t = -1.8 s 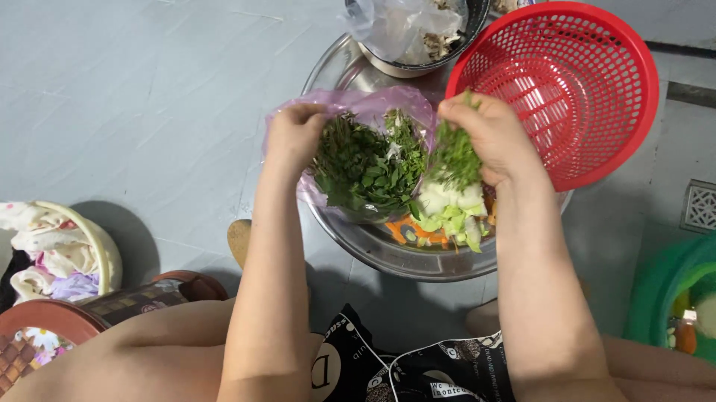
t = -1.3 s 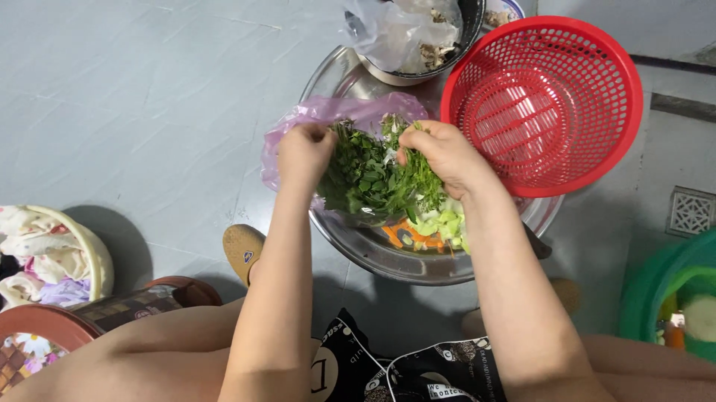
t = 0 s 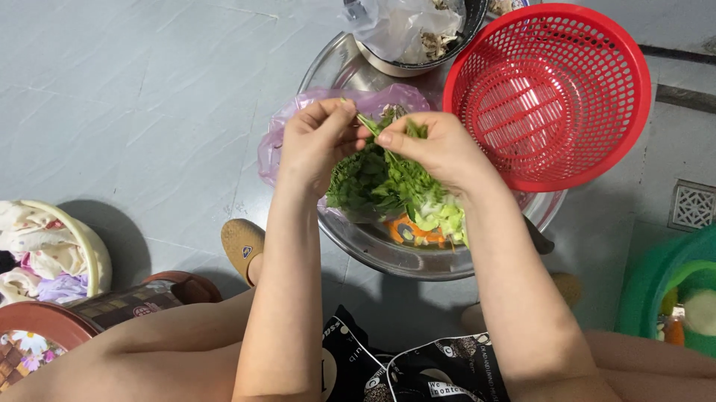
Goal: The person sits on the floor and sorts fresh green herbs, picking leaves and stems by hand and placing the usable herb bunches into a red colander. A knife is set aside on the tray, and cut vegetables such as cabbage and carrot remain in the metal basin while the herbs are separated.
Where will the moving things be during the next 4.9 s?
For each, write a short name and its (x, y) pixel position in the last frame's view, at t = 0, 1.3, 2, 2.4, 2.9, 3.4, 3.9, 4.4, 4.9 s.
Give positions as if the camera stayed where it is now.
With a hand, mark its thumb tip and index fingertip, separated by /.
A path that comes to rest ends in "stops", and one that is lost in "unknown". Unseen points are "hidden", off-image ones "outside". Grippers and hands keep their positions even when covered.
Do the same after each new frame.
bunch of picked green herbs: (409, 173) (433, 155) (406, 177) (446, 149) (444, 155) (419, 170) (420, 172) (416, 209) (405, 197)
thin leafy herb sprig: (378, 136) (359, 159) (377, 146) (371, 142) hidden hidden hidden hidden hidden
thin leafy herb sprig: hidden hidden hidden hidden hidden hidden (336, 152) (342, 151) (354, 136)
left hand: (346, 104)/(350, 110) (348, 109)/(355, 112) (361, 108)/(363, 107) (352, 115)/(354, 127) (329, 100)/(330, 82) (292, 99)/(296, 105) (332, 153)/(322, 153) (328, 113)/(329, 117) (321, 96)/(326, 100)
right hand: (384, 136)/(383, 139) (404, 118)/(407, 118) (378, 143)/(380, 149) (436, 108)/(437, 107) (441, 105)/(434, 116) (407, 125)/(404, 136) (406, 128)/(403, 139) (379, 189)/(383, 181) (368, 167)/(370, 140)

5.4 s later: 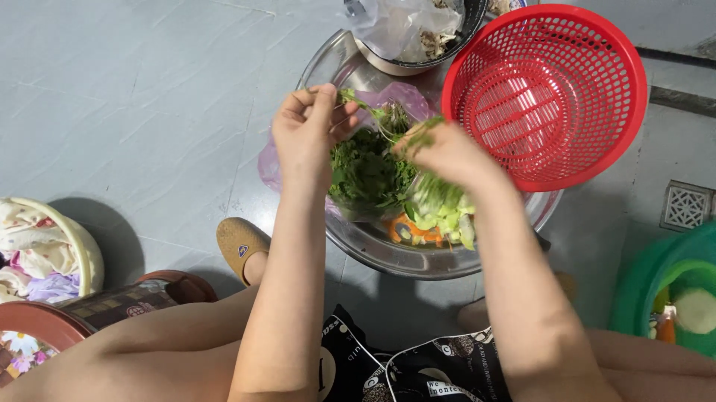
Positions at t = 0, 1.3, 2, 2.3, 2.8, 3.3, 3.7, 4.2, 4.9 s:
bunch of picked green herbs: (432, 181) (418, 156) (447, 145) (439, 149) (448, 154) (424, 161) (434, 155) (426, 161) (401, 166)
small leafy herb sprig: hidden hidden hidden hidden (359, 150) (388, 143) (370, 136) (363, 114) (368, 133)
left hand: (326, 88)/(328, 93) (356, 99)/(352, 120) (327, 155)/(317, 156) (314, 168)/(316, 168) (345, 166)/(342, 160) (373, 157)/(381, 140) (370, 148)/(364, 156) (342, 120)/(342, 143) (356, 132)/(354, 154)
right hand: (402, 153)/(396, 148) (407, 121)/(406, 123) (459, 99)/(450, 102) (443, 103)/(437, 103) (443, 107)/(435, 112) (397, 121)/(405, 125) (414, 104)/(416, 104) (402, 119)/(409, 114) (394, 135)/(392, 134)

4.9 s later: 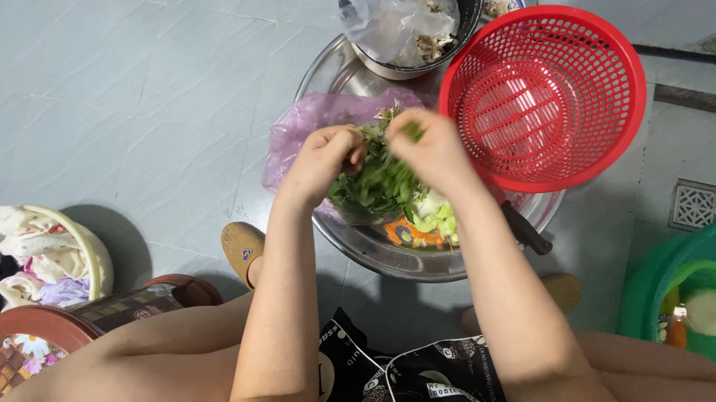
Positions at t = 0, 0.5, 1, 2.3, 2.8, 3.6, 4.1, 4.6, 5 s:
bunch of picked green herbs: (399, 170) (453, 147) (449, 151) (377, 229) (456, 164) (442, 176) (448, 173) (452, 181) (442, 176)
large long-stemmed herb sprig: hidden hidden (342, 136) (321, 142) (353, 149) (347, 143) (359, 138) (365, 141) (373, 156)
left hand: (353, 137)/(352, 158) (380, 134)/(372, 94) (333, 112)/(333, 105) (252, 96)/(256, 86) (333, 106)/(335, 94) (312, 96)/(317, 80) (330, 102)/(332, 83) (339, 107)/(345, 100) (354, 114)/(356, 101)
right hand: (391, 139)/(390, 138) (450, 98)/(446, 97) (440, 106)/(436, 106) (354, 205)/(333, 181) (434, 134)/(424, 124) (409, 146)/(417, 149) (416, 143)/(419, 141) (420, 157)/(422, 159) (396, 135)/(393, 132)

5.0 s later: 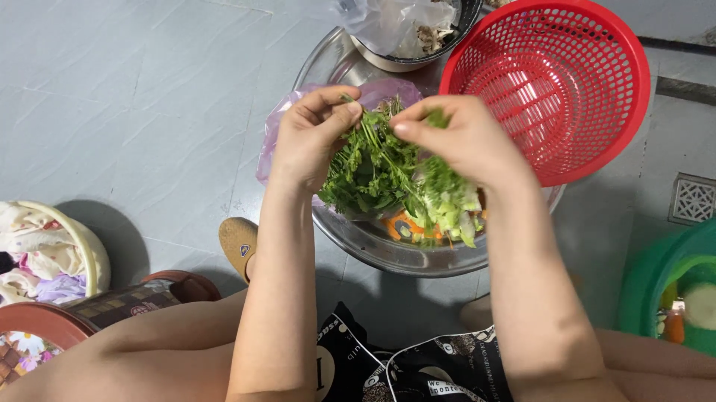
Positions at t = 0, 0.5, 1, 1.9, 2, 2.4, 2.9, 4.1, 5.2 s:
bunch of picked green herbs: (443, 171) (432, 161) (438, 177) (434, 157) (432, 157) (458, 155) (423, 173) (445, 159) (388, 168)
large long-stemmed herb sprig: (373, 151) (377, 173) (385, 171) (371, 157) (362, 152) (351, 138) (367, 145) (373, 133) (365, 155)
left hand: (354, 108)/(355, 94) (362, 112)/(369, 107) (360, 113)/(365, 107) (345, 106)/(349, 98) (329, 101)/(332, 92) (307, 88)/(308, 81) (333, 92)/(334, 85) (332, 93)/(333, 91) (368, 110)/(370, 117)
right hand: (396, 129)/(393, 126) (401, 119)/(401, 122) (389, 137)/(394, 141) (431, 106)/(421, 113) (431, 106)/(422, 114) (447, 107)/(443, 112) (381, 134)/(378, 128) (438, 119)/(438, 114) (378, 132)/(383, 124)

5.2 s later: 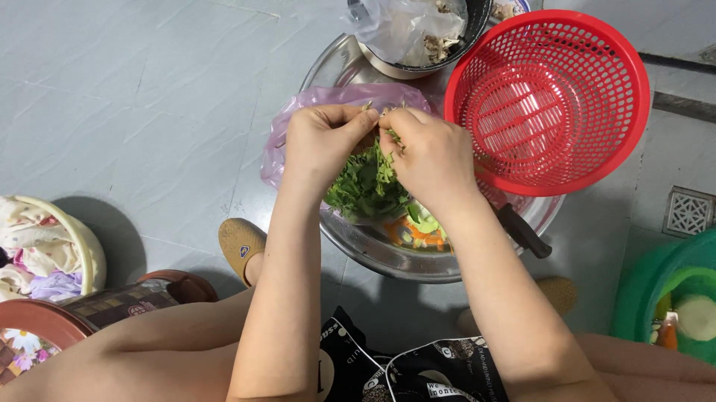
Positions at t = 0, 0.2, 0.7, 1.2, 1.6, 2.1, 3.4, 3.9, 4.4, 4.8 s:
bunch of picked green herbs: (392, 170) (390, 170) (410, 166) (504, 133) (534, 141) (483, 152) (429, 167) (498, 134) (494, 134) (446, 158)
large long-stemmed herb sprig: (369, 156) (368, 157) (383, 141) (384, 127) (388, 134) (391, 136) (381, 125) (356, 133) hidden hidden
left hand: (373, 112)/(374, 119) (372, 112)/(370, 117) (378, 109)/(382, 112) (337, 88)/(342, 93) (350, 89)/(350, 90) (358, 90)/(362, 93) (351, 92)/(355, 88) (321, 100)/(325, 109) (351, 102)/(356, 87) (326, 141)/(309, 140)
right hand: (383, 133)/(388, 126) (383, 136)/(390, 129) (400, 120)/(400, 120) (529, 72)/(529, 95) (547, 72)/(548, 105) (456, 98)/(445, 103) (407, 133)/(405, 134) (515, 77)/(517, 90) (510, 72)/(513, 92) (438, 109)/(434, 113)

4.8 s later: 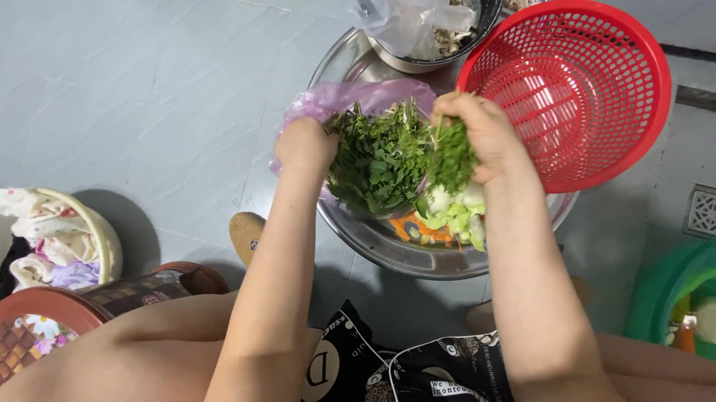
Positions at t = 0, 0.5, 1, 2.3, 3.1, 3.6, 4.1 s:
bunch of picked green herbs: (452, 154) (436, 166) (427, 185) (417, 169) (425, 157) (460, 159) (403, 150)
brown-stemmed leafy herb sprig: hidden (342, 155) (334, 163) (377, 133) (393, 143) (393, 140) (387, 119)
left hand: (332, 138)/(315, 137) (332, 144)/(309, 137) (320, 148)/(315, 142) (362, 98)/(365, 99) (367, 103)/(367, 102) (366, 93)/(358, 103) (381, 110)/(373, 117)
right hand: (443, 104)/(440, 108) (421, 119)/(417, 123) (414, 153)/(416, 138) (391, 137)/(391, 137) (407, 117)/(409, 121) (425, 116)/(420, 110) (396, 137)/(404, 134)

